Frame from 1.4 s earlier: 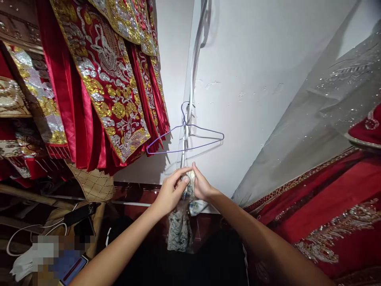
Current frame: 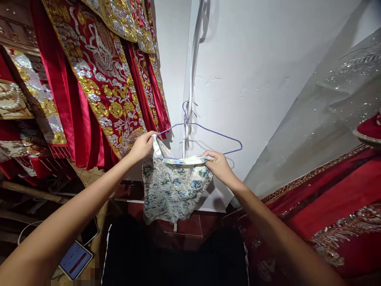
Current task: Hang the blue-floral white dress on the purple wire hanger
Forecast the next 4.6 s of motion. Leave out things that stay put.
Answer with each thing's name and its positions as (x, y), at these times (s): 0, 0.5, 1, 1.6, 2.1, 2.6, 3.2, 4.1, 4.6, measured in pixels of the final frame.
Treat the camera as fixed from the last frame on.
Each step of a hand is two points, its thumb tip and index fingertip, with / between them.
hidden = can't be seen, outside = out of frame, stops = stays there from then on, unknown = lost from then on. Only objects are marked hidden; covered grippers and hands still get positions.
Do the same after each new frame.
blue-floral white dress: (174, 188) (186, 184) (186, 188) (182, 210) (156, 187) (177, 186) (180, 182) (186, 180) (182, 176)
purple wire hanger: (189, 135) (188, 130) (186, 129) (151, 147) (179, 141) (186, 135) stops
left hand: (154, 138)/(160, 135) (158, 131)/(164, 129) (154, 131)/(152, 134) (164, 132)/(165, 141) unknown
right hand: (204, 162)/(202, 162) (230, 146)/(226, 143) (233, 152)/(220, 149) (196, 172)/(187, 165) (204, 161)/(207, 146) (193, 169)/(189, 147) (189, 200)/(189, 211) (197, 136)/(196, 140) (189, 152)/(189, 158)

